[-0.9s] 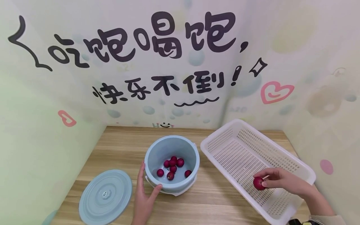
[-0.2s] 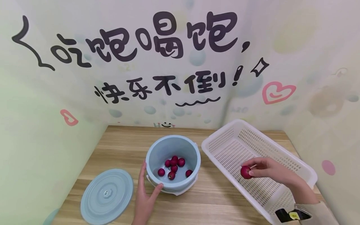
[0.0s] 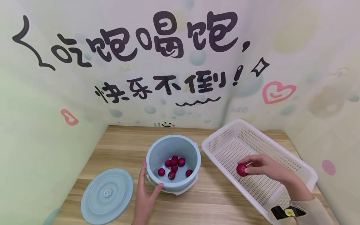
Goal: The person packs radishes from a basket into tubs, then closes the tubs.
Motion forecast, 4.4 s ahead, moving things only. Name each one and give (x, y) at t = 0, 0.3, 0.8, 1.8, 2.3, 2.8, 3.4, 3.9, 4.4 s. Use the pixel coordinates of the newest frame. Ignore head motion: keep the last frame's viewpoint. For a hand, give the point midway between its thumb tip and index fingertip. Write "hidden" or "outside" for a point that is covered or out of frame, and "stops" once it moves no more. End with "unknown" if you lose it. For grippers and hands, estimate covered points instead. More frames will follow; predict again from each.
red radish: (242, 169) (235, 166) (220, 159) (174, 180) stops
left hand: (154, 171) (153, 171) (153, 171) (137, 172) (109, 168) (98, 173) (90, 189) (88, 194) (80, 191)
right hand: (241, 167) (234, 164) (219, 157) (174, 161) (132, 184) (130, 193) (129, 195) (125, 198) (126, 192)

